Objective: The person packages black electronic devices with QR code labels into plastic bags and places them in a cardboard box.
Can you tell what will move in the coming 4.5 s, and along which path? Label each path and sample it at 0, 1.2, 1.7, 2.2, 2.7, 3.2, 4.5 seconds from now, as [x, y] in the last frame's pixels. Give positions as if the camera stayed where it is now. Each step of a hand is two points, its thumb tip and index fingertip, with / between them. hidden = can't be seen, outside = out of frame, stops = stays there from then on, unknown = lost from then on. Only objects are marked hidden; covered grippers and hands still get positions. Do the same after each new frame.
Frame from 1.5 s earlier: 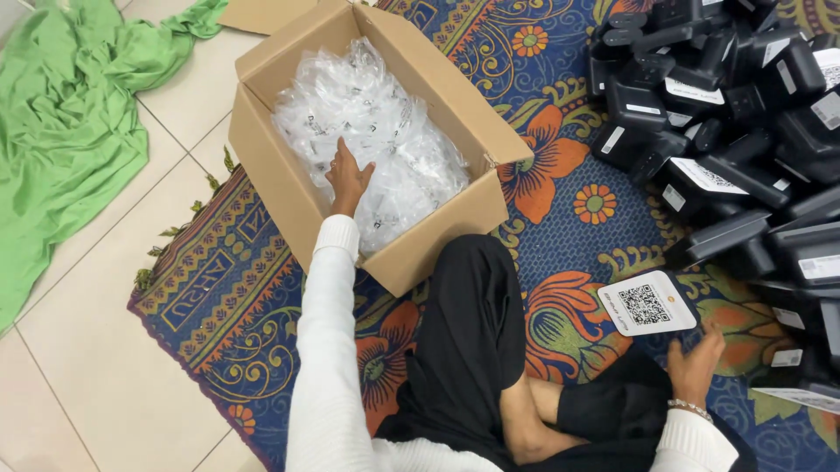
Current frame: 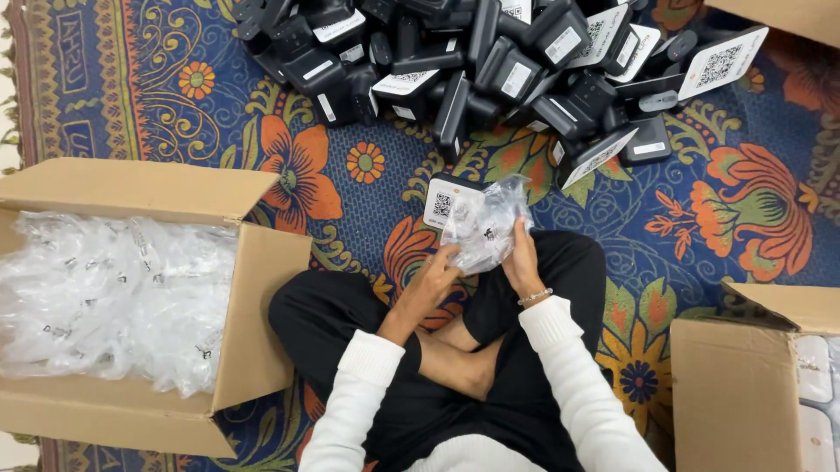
clear plastic bag: [487, 224] [436, 201] [427, 204] [429, 191] [425, 217] [447, 283] [471, 310]
left hand: [450, 279]/[457, 273] [418, 240]/[425, 227] [391, 234]/[390, 233] [388, 234]/[378, 221] [381, 263]/[387, 259] [410, 255]/[404, 236] [425, 312]/[420, 306]
right hand: [522, 218]/[502, 211] [459, 277]/[450, 233] [488, 238]/[490, 234] [494, 242]/[490, 219] [509, 241]/[508, 242] [517, 205]/[515, 195] [557, 195]/[541, 196]

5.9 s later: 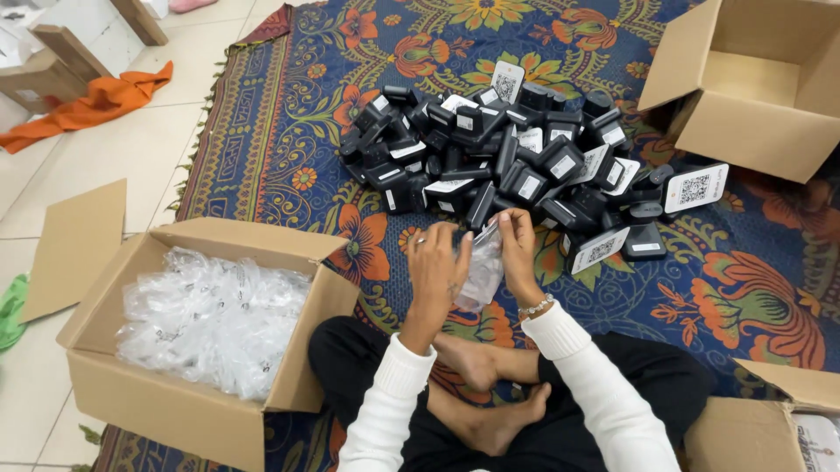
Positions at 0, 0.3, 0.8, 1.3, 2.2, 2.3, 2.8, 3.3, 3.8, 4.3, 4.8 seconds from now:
clear plastic bag: [480, 266] [468, 275] [428, 235] [452, 245] [494, 305] [493, 308] [491, 311] [483, 302] [489, 299] [467, 303] [469, 297]
left hand: [468, 234]/[454, 228] [469, 197]/[470, 198] [402, 165]/[403, 158] [384, 188]/[390, 188] [445, 301]/[437, 275] [442, 306]/[435, 282] [434, 302]/[429, 296] [449, 304]/[441, 283] [427, 292]/[424, 276] [410, 309]/[413, 304] [402, 310]/[397, 299]
right hand: [504, 215]/[500, 217] [510, 201]/[497, 193] [445, 292]/[458, 250] [501, 242]/[508, 236] [557, 309]/[554, 305] [555, 306]/[557, 300] [551, 308]/[535, 315] [510, 337]/[515, 317] [556, 335]/[550, 326] [520, 332]/[514, 339] [533, 326]/[531, 323]

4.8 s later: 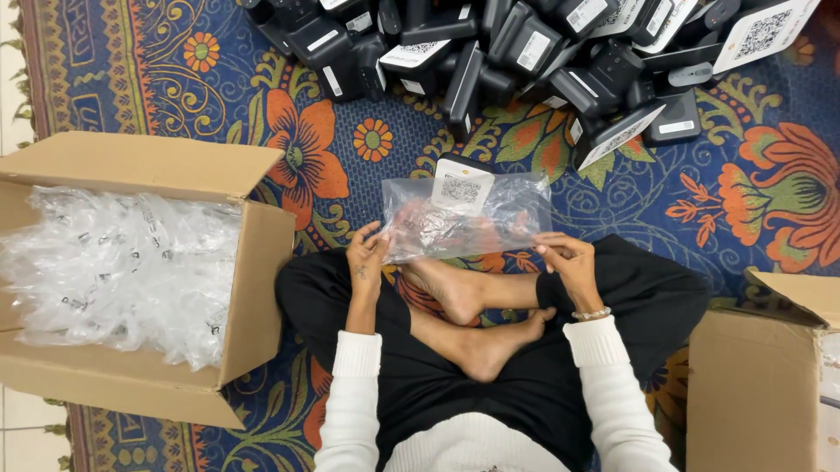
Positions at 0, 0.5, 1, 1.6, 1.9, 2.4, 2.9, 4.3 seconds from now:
black device with white QR code face: [462, 187] [462, 187] [462, 187] [462, 187] [462, 187] [468, 188] [518, 231] [478, 237]
clear plastic bag: [466, 216] [467, 229] [429, 212] [374, 191] [357, 188] [355, 190] [373, 188] [419, 219]
left hand: [386, 238]/[378, 223] [389, 244]/[393, 225] [348, 244]/[336, 223] [424, 207]/[414, 187] [408, 201]/[390, 168] [411, 209]/[402, 169] [441, 229]/[442, 181] [503, 268]/[514, 227]
right hand: [543, 248]/[540, 243] [534, 248]/[527, 251] [506, 233]/[501, 234] [438, 243]/[433, 224] [449, 232]/[444, 216] [464, 177]/[477, 149] [550, 198]/[531, 204] [513, 250]/[526, 232]

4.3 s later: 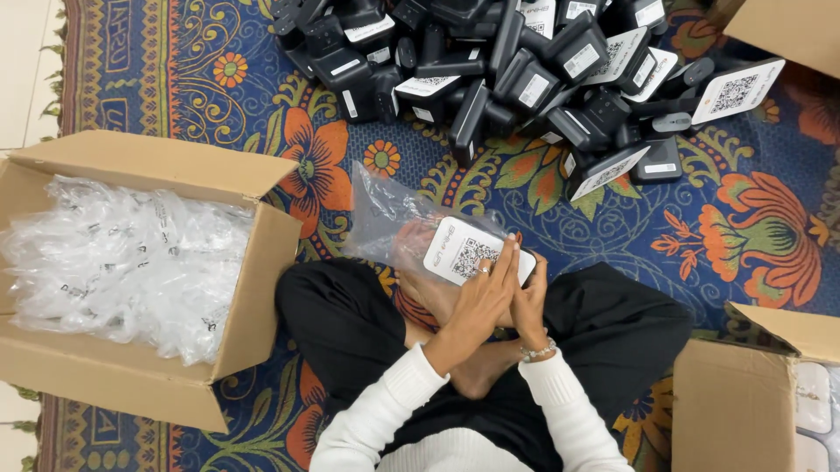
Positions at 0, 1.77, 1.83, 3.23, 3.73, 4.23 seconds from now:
black device with white QR code face: [475, 256] [476, 241] [477, 242] [477, 230] [477, 239] [481, 248]
clear plastic bag: [423, 231] [473, 246] [476, 246] [477, 232] [478, 242] [482, 257]
left hand: [499, 281]/[511, 242] [513, 304]/[510, 287] [503, 295]/[505, 278] [447, 240]/[443, 235] [446, 245]/[450, 215] [444, 264]/[455, 242]
right hand: [508, 268]/[521, 252] [499, 269]/[499, 245] [514, 263]/[511, 242] [509, 238]/[513, 231] [517, 262]/[523, 261] [526, 286]/[535, 276]

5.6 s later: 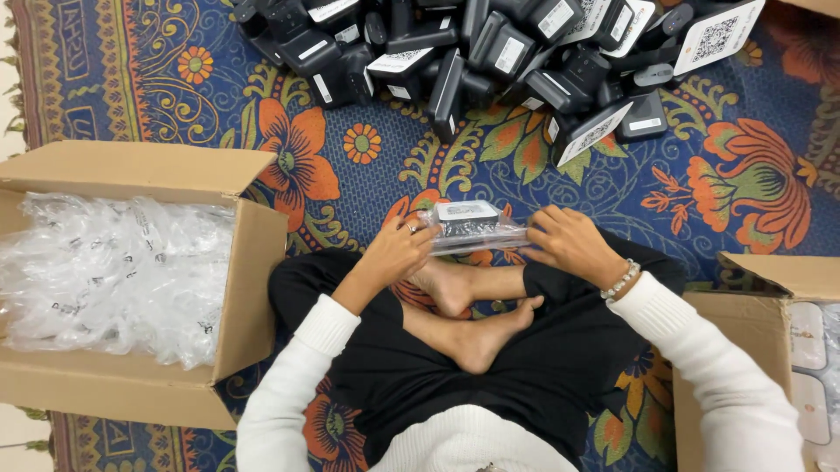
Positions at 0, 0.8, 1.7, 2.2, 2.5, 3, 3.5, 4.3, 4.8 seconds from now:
black device with white QR code face: [469, 223] [471, 240] [465, 246] [483, 236] [546, 253] outside outside outside outside
clear plastic bag: [475, 231] [472, 247] [465, 245] [488, 236] [550, 254] outside outside outside outside
left hand: [423, 256]/[423, 249] [436, 252]/[456, 214] [451, 253]/[442, 262] [469, 258]/[455, 248] [527, 276]/[510, 257] [629, 358]/[645, 334] [621, 373]/[648, 356] stops
right hand: [527, 254]/[535, 240] [513, 251]/[502, 235] [486, 265]/[496, 261] [522, 279]/[521, 266] [562, 285]/[555, 272] outside outside outside outside

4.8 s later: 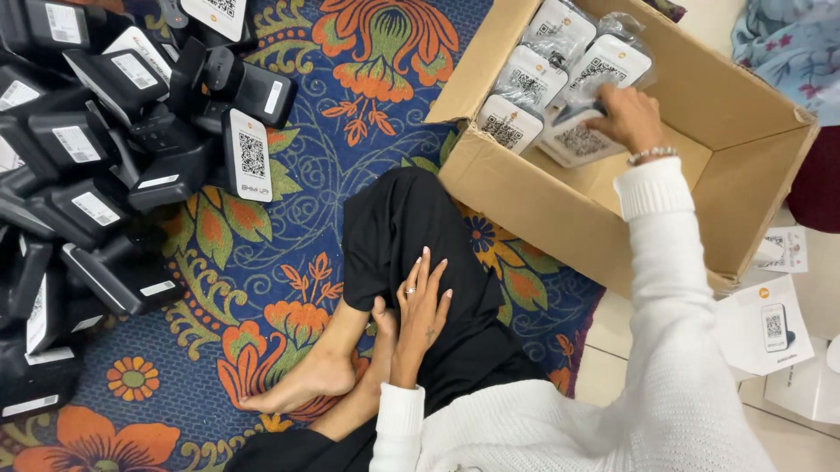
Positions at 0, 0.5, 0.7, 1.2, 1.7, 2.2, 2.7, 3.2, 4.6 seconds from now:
black device with white QR code face: [581, 136] [566, 128] [564, 140] [564, 140] [564, 140] hidden hidden hidden hidden
clear plastic bag: [581, 136] [566, 128] [564, 140] [564, 140] [564, 140] hidden hidden hidden hidden
black device with white QR code face: [240, 155] [240, 155] [240, 155] [240, 155] [255, 203] [214, 325] [193, 357] [189, 373] [189, 373]
left hand: [448, 292]/[444, 262] [446, 294]/[440, 264] [435, 300]/[430, 271] [365, 321]/[343, 303] [359, 335]/[338, 317] [350, 368]/[330, 349] outside outside outside
right hand: [582, 127]/[597, 104] [558, 112]/[577, 70] [562, 103]/[580, 50] [271, 186]/[231, 170] [249, 202]/[235, 204] [197, 359]/[156, 386] [214, 400]/[167, 403] [273, 457]/[240, 455] [278, 442]/[242, 448]

